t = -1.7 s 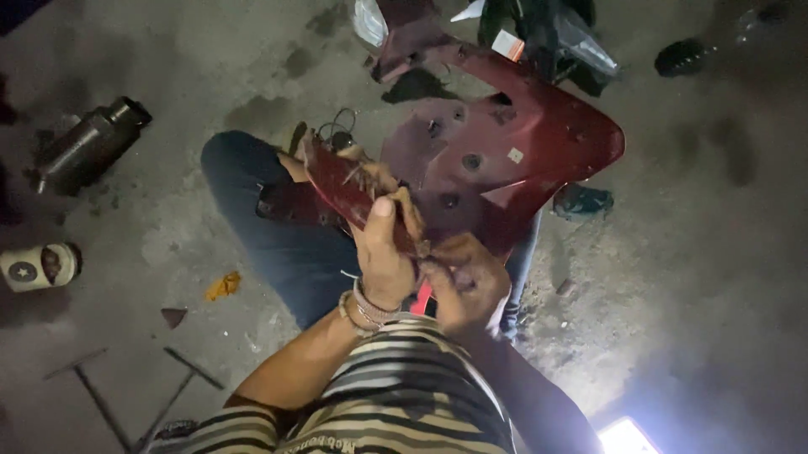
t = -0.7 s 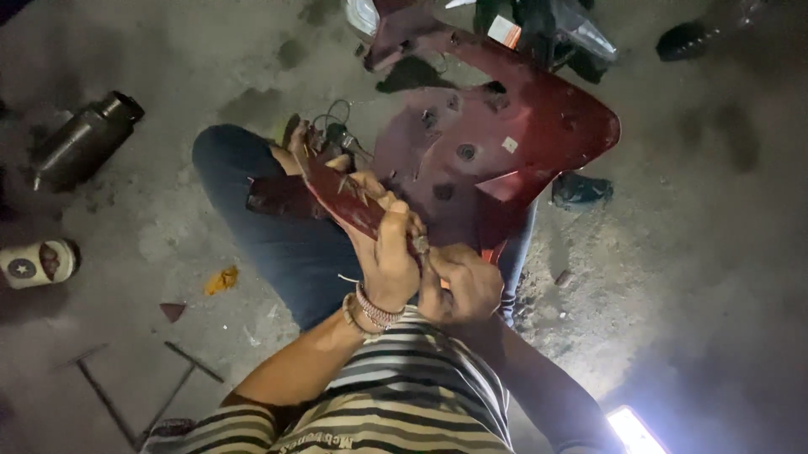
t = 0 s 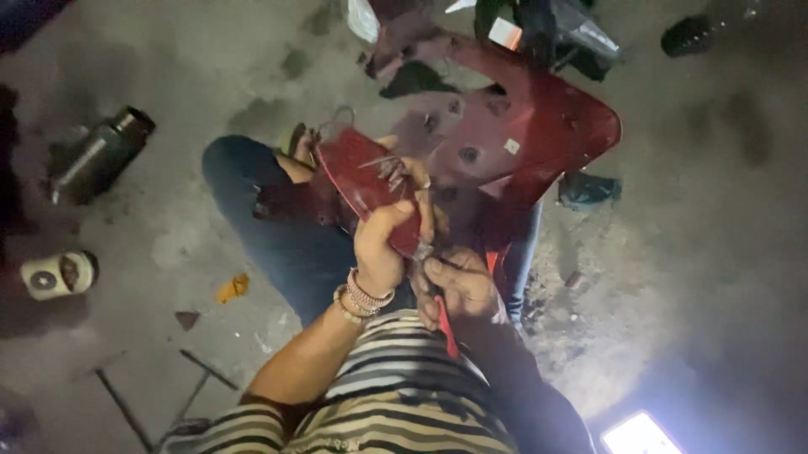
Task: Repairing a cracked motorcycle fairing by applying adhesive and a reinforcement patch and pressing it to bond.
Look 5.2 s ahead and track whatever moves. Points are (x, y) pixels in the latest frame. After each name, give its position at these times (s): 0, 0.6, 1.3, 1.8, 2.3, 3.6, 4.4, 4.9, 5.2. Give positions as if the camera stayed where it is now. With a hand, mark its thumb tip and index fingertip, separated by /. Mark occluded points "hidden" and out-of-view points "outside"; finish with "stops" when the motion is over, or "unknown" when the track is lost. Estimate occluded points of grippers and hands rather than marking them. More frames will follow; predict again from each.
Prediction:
small red plastic fairing fragment: (370, 184) (375, 189) (383, 161) (394, 175) (412, 184) (432, 191) (449, 172) (441, 156) (449, 159)
red-handled hand tool: (443, 318) (439, 277) hidden hidden (442, 282) (446, 276) (456, 268) (449, 273) (446, 276)
left hand: (406, 203)/(428, 234) (347, 159)/(405, 174) (350, 159)/(416, 121) (338, 181)/(385, 143) (356, 185)/(391, 186) (381, 188)/(411, 196) (423, 256)/(418, 155) (388, 216)/(410, 168) (392, 225)/(433, 181)
right hand: (428, 260)/(432, 283) (424, 240)/(415, 234) (395, 256)/(397, 242) (424, 266)/(396, 245) (403, 275)/(398, 269) (406, 272)/(406, 271) (413, 264)/(419, 251) (454, 265)/(446, 254) (436, 284)/(425, 257)

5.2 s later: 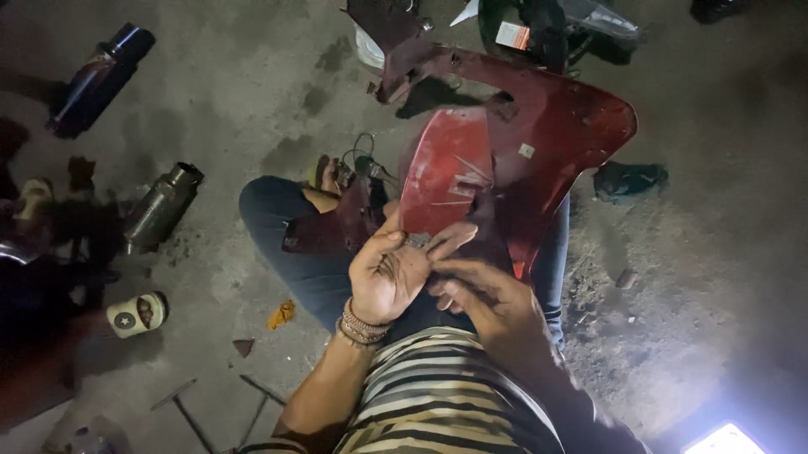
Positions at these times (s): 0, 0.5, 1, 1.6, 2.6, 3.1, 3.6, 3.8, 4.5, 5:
small red plastic fairing fragment: (446, 170) (387, 185) (397, 170) (427, 185) (460, 199) (466, 202) (453, 196) (459, 204) (453, 192) (412, 178)
red-handled hand tool: (459, 285) (454, 290) (460, 297) hidden hidden hidden hidden hidden hidden (495, 286)
left hand: (398, 241)/(433, 194) (420, 242)/(341, 169) (405, 237)/(401, 199) (410, 288)/(430, 215) (434, 277)/(453, 227) (441, 275)/(454, 228) (445, 274)/(448, 224) (446, 288)/(450, 229) (444, 279)/(454, 219) (435, 253)/(433, 204)
right hand: (452, 293)/(438, 268) (458, 278)/(453, 266) (459, 277)/(448, 264) (456, 278)/(450, 270) (442, 280)/(442, 285) (445, 278)/(445, 275) (450, 271)/(452, 277) (456, 280)/(455, 283) (475, 286)/(467, 269) (453, 278)/(467, 244)

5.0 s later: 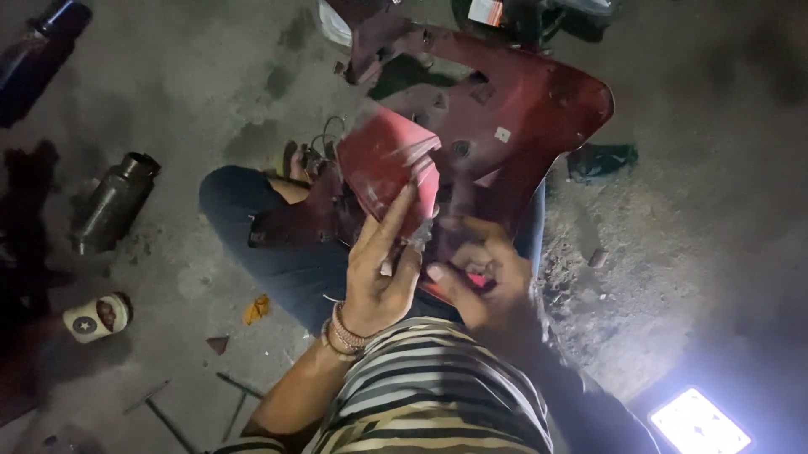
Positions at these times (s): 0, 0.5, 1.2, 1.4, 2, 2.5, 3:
small red plastic fairing fragment: (389, 166) (410, 179) (405, 195) (403, 187) (359, 190) (392, 273) (392, 281)
red-handled hand tool: (477, 277) (474, 275) (467, 261) hidden hidden hidden hidden
left hand: (415, 245)/(412, 195) (418, 244)/(430, 203) (409, 240)/(425, 212) (406, 234)/(424, 212) (395, 232)/(369, 249) (373, 287)/(348, 258) (368, 238)/(426, 201)
right hand: (434, 271)/(448, 235) (428, 264)/(446, 247) (430, 252)/(434, 236) (436, 242)/(439, 237) (439, 239)/(451, 221) (439, 234)/(434, 225) (435, 226)/(434, 210)

